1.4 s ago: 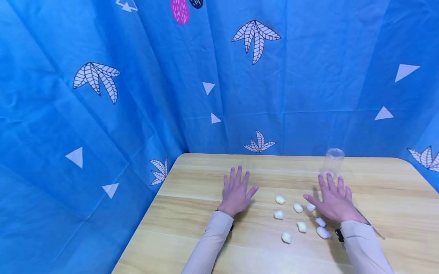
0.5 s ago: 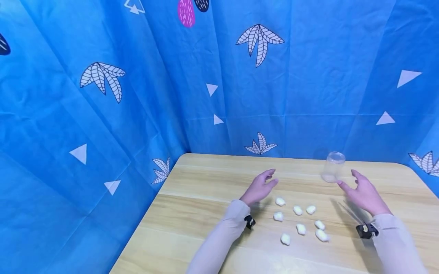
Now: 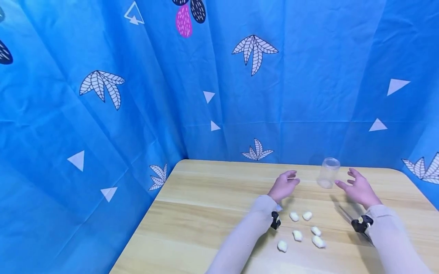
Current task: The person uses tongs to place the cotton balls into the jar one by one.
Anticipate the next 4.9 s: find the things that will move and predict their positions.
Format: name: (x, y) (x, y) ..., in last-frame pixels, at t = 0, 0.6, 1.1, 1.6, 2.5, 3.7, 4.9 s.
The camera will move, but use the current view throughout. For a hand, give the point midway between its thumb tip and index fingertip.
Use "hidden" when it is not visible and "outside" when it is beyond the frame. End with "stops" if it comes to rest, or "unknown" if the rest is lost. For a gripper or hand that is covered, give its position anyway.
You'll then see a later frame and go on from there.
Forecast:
clear plastic jar: (329, 173) (329, 173) (328, 172) (326, 173) (313, 174) (283, 174) (257, 182)
left hand: (297, 175) (316, 175) (322, 175) (322, 176) (308, 177) (278, 177) (250, 184)
right hand: (344, 173) (337, 174) (330, 173) (327, 174) (313, 174) (286, 177) (259, 184)

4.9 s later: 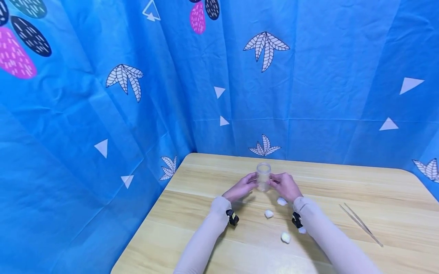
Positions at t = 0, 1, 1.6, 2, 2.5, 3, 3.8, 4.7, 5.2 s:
clear plastic jar: (263, 177) (250, 183) stops
left hand: (256, 179) (242, 180) stops
right hand: (266, 179) (253, 186) (279, 179) (311, 176) (344, 177) (356, 188) (365, 207) (360, 225) (359, 227)

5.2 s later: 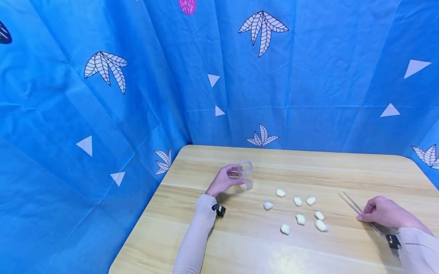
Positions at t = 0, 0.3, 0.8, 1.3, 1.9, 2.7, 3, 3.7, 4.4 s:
metal tongs: (361, 213) (361, 213) (359, 208) (352, 200) (346, 193) (340, 194) (338, 197) (333, 200) (332, 201)
right hand: (360, 218) (360, 218) (359, 213) (354, 206) (346, 196) (337, 198) (335, 200) (330, 206) (329, 208)

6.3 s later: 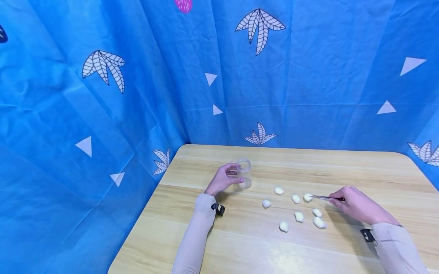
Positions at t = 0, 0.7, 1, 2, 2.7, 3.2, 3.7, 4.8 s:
metal tongs: (331, 198) (328, 195) (326, 190) (309, 173) (293, 163) (282, 160) (270, 160) (261, 163)
white cotton ball: (308, 197) (306, 194) (303, 188) (287, 172) (272, 163) (262, 161) (251, 161) (244, 165)
right hand: (326, 204) (324, 200) (322, 194) (307, 177) (290, 167) (279, 165) (268, 164) (260, 169)

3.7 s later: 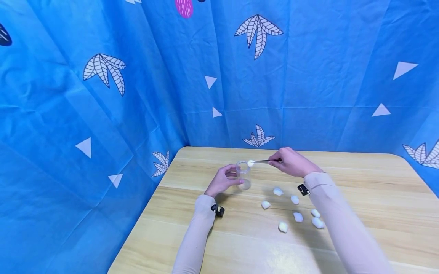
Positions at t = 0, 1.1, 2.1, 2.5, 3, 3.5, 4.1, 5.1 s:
metal tongs: (269, 161) (260, 165) (260, 165) (260, 165) (263, 165) (272, 167) (283, 174) (296, 188)
white cotton ball: (250, 163) (243, 167) (243, 168) (243, 185) stops
right hand: (267, 165) (259, 170) (259, 170) (258, 170) (262, 171) (271, 173) (281, 179) (295, 194)

